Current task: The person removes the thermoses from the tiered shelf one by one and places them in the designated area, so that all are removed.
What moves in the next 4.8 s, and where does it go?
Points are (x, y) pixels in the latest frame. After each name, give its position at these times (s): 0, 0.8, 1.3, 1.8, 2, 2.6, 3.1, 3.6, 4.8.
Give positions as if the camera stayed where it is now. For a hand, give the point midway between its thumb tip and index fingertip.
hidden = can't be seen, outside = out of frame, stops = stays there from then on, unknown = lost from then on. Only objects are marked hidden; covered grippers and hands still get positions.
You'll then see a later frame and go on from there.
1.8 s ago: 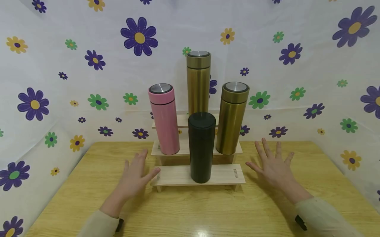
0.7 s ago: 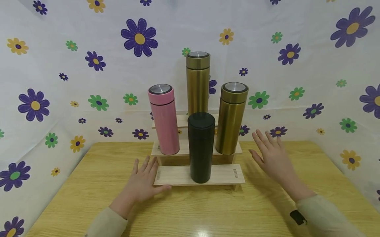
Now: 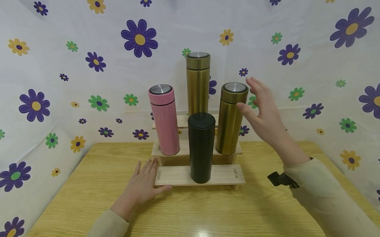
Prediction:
gold thermos: (231, 119) (230, 119) (237, 119) (272, 120) (282, 126) (294, 133) (298, 135) (298, 135) (299, 132)
right hand: (241, 92) (232, 95) (244, 94) (279, 95) (287, 101) (300, 110) (307, 114) (307, 115) (233, 114)

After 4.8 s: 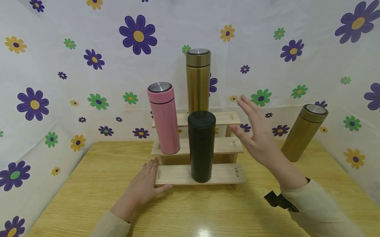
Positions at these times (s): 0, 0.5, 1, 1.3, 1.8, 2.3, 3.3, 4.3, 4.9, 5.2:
black thermos: (201, 147) (201, 147) (201, 147) (202, 148) (212, 147) (248, 141) (266, 130) stops
right hand: (234, 113) (202, 121) (198, 126) (198, 126) (215, 125) (252, 114) (270, 106) stops

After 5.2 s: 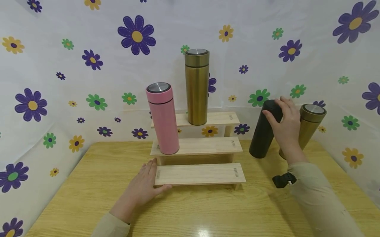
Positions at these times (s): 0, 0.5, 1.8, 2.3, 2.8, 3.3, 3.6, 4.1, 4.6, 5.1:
gold thermos: (197, 87) (197, 87) (198, 87) (209, 89) (237, 107) (271, 129) (287, 141) (304, 154) (308, 156) (308, 157)
right hand: (268, 106) (238, 87) (196, 64) (217, 69) (245, 80) (282, 101) (299, 115) (315, 130) (323, 136) (324, 139)

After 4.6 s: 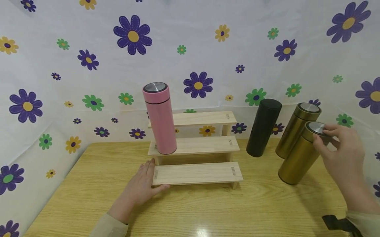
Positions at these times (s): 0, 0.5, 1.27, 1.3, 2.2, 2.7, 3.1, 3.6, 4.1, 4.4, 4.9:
pink thermos: (161, 118) (161, 118) (161, 118) (161, 118) (161, 118) (161, 119) (165, 120) (191, 126) (237, 130) (258, 134) (266, 144)
right hand: (318, 134) (319, 137) (303, 130) (299, 130) (174, 100) (157, 95) (163, 99) (190, 106) (241, 105) (264, 109) (269, 120)

